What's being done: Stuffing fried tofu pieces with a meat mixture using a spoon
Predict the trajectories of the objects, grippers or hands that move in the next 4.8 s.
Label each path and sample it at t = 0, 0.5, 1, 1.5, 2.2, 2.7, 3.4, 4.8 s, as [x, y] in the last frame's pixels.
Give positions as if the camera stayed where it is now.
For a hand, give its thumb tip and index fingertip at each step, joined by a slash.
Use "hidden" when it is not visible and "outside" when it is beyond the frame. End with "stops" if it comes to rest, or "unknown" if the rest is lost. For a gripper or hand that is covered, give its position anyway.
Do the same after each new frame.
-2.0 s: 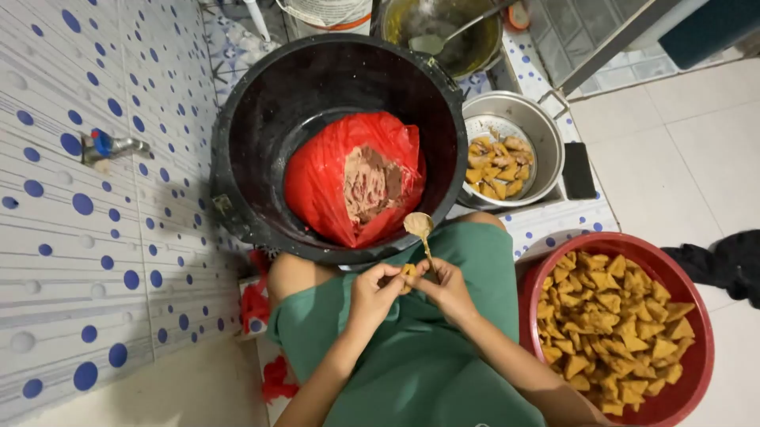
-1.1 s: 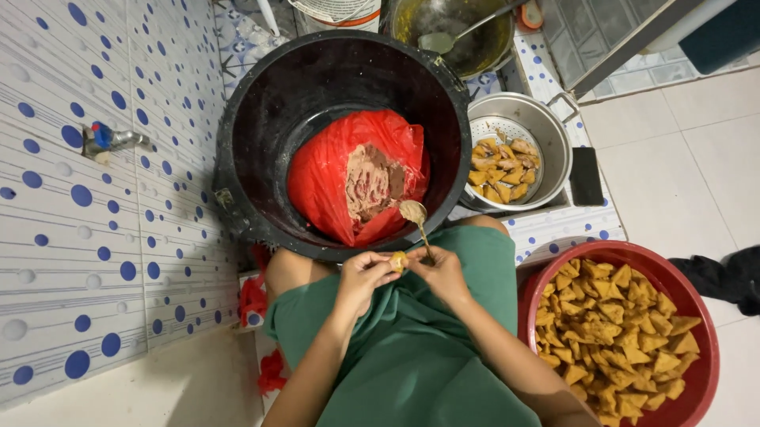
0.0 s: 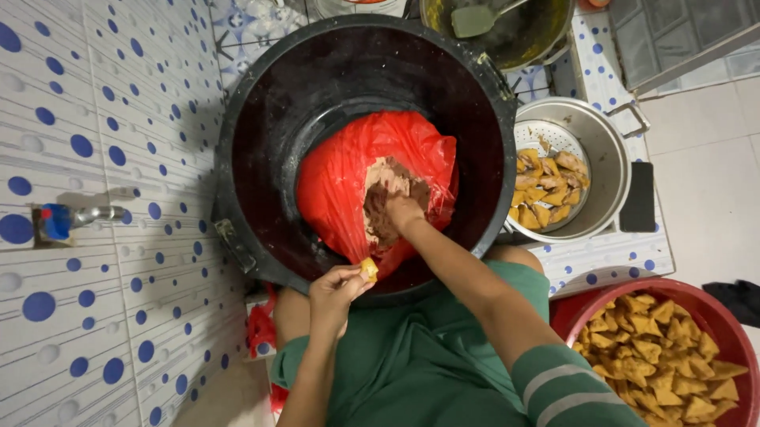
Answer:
gold metal spoon: hidden hidden hidden hidden [423, 257] [431, 268] [469, 257] [453, 273]
fried tofu piece: [369, 269] [367, 271] [368, 269] [353, 261] [395, 255] [401, 265] [404, 249] [421, 260]
left hand: [366, 276]/[363, 274] [363, 278]/[359, 274] [364, 277]/[360, 273] [352, 270]/[347, 264] [388, 256]/[387, 256] [393, 266]/[391, 273] [404, 256]/[397, 249] [416, 264]/[413, 257]
right hand: [397, 207]/[398, 206] [393, 208]/[396, 198] [388, 209]/[386, 194] [410, 222]/[418, 198] [450, 290]/[438, 272] [465, 295]/[448, 280] [498, 287]/[485, 269] [479, 292]/[468, 279]

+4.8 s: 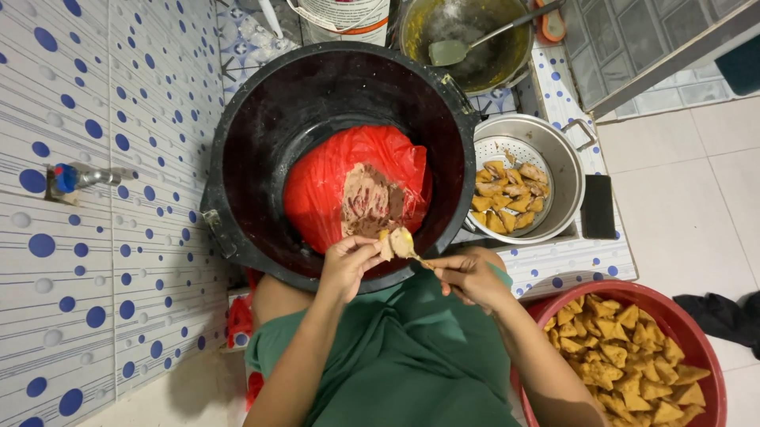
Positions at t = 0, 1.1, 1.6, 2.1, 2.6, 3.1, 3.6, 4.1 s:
gold metal spoon: [414, 255] [423, 242] [415, 240] [407, 250] [406, 253] [414, 255] [428, 230] [428, 243]
fried tofu piece: [386, 243] [382, 242] [378, 240] [374, 236] [370, 230] [363, 228] [405, 266] [415, 283]
left hand: [381, 246]/[379, 241] [375, 243]/[374, 236] [373, 241]/[370, 236] [370, 238]/[365, 238] [369, 235]/[365, 234] [360, 230]/[357, 227] [397, 264]/[400, 258] [407, 272]/[412, 268]

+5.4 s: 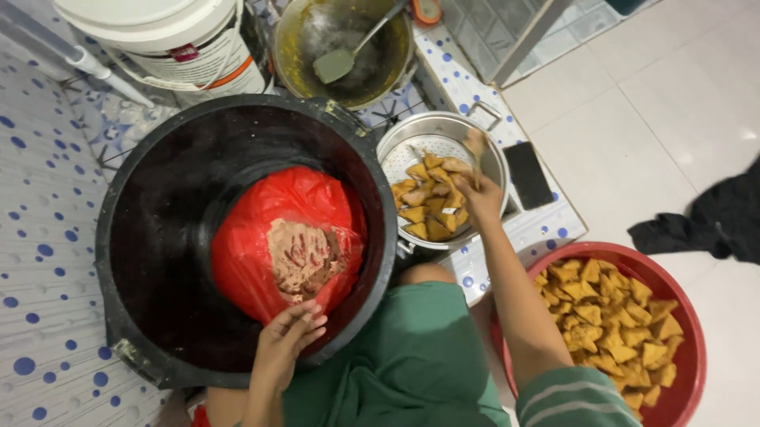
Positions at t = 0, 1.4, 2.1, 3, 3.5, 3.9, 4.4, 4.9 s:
gold metal spoon: [476, 155] [608, 300] [431, 336] [397, 324] [382, 322] [347, 304] hidden hidden
fried tofu piece: hidden hidden [391, 365] [384, 365] [370, 365] [342, 351] [288, 323] [274, 320]
left hand: [308, 313]/[313, 304] [367, 361]/[366, 340] [401, 380]/[384, 350] [377, 372]/[376, 366] [360, 368]/[354, 350] [333, 351]/[331, 342] [283, 329]/[277, 322] [269, 327]/[264, 321]
right hand: [455, 178]/[459, 176] [559, 299]/[579, 321] [402, 378]/[414, 360] [387, 372]/[393, 363] [382, 363]/[377, 351] [344, 350]/[342, 333] [329, 250]/[325, 238] [306, 250]/[286, 240]

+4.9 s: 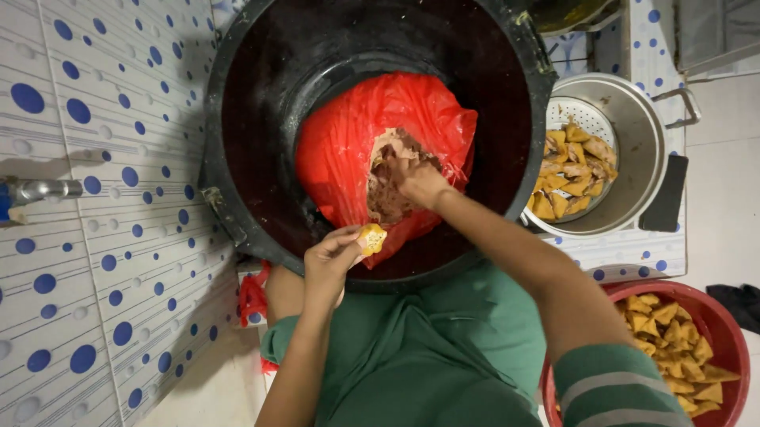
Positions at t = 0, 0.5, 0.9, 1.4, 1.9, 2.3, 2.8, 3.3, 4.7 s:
gold metal spoon: hidden hidden hidden hidden [405, 192] [421, 221] [431, 250] [448, 272] [451, 298]
fried tofu piece: [372, 240] [370, 235] [368, 238] [363, 236] [358, 230] [374, 224] [411, 253] [423, 277] [425, 273]
left hand: [367, 245]/[360, 235] [364, 241]/[359, 231] [362, 242]/[358, 234] [357, 241]/[353, 233] [354, 235]/[348, 228] [368, 226]/[364, 218] [402, 246]/[400, 244] [412, 267]/[410, 269] [415, 278]/[409, 260]
right hand: [408, 177]/[393, 158] [416, 157]/[403, 144] [427, 173]/[424, 164] [411, 173]/[415, 171] [417, 195]/[412, 195] [454, 249]/[439, 231] [455, 281]/[446, 261] [475, 300]/[464, 282] [483, 326]/[464, 310]

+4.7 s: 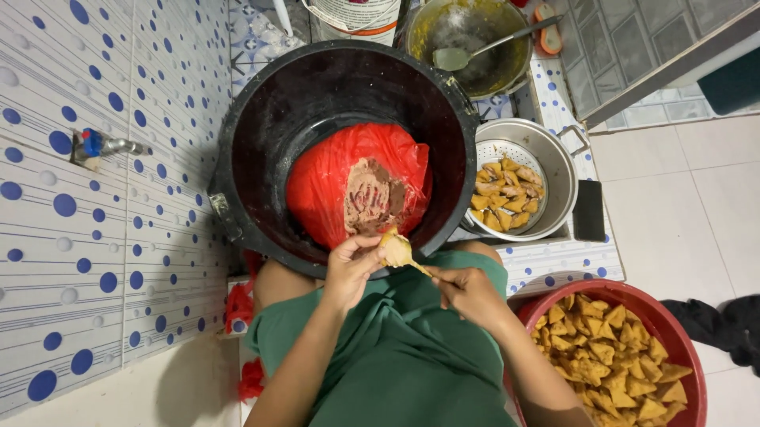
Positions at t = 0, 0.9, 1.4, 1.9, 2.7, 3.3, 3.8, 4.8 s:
gold metal spoon: [411, 262] [419, 268] [424, 274] [429, 285] [434, 290] [442, 281] [514, 192] [548, 156]
fried tofu piece: [391, 248] [394, 279] [398, 272] [401, 271] [407, 294] [432, 315] [501, 217] [492, 148]
left hand: [382, 250]/[378, 239] [387, 271]/[390, 263] [386, 262]/[391, 260] [386, 265]/[398, 253] [399, 282]/[403, 274] [419, 293]/[424, 295] [383, 255]/[390, 257] [369, 236]/[376, 236]
right hand: [438, 282]/[423, 272] [450, 288]/[435, 278] [454, 296]/[440, 280] [454, 305]/[444, 294] [463, 305]/[449, 296] [434, 331]/[432, 293] [500, 229]/[511, 211] [515, 171]/[523, 169]

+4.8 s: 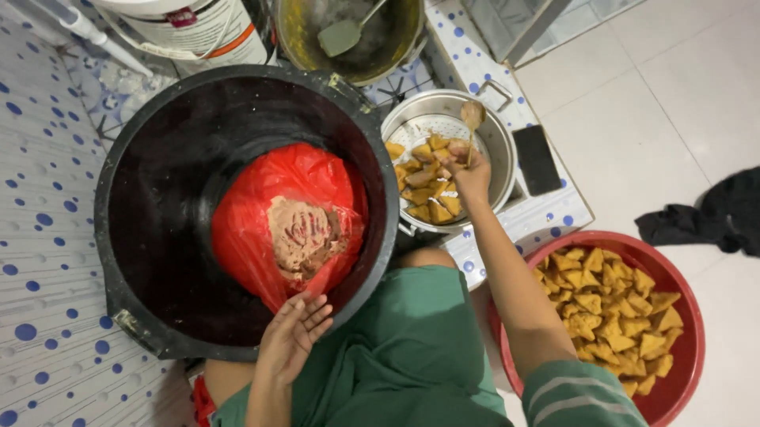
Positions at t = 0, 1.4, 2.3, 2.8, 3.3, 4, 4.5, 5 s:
gold metal spoon: [471, 130] [590, 227] [610, 265] [606, 258] [603, 253] [418, 326] [380, 339] [382, 352]
fried tofu piece: hidden hidden hidden hidden hidden [391, 364] [369, 379] [379, 388]
left hand: [301, 301]/[312, 293] [308, 309]/[318, 300] [322, 330]/[331, 320] [324, 347]/[333, 333] [338, 356]/[345, 345] [398, 391]/[376, 354] [365, 388]/[360, 367] [369, 395]/[369, 384]
right hand: [442, 159]/[449, 152] [558, 247]/[560, 247] [583, 277]/[609, 270] [591, 280]/[585, 273] [575, 267]/[585, 269] [388, 359]/[397, 350] [379, 374]/[376, 365] [385, 386]/[379, 374]

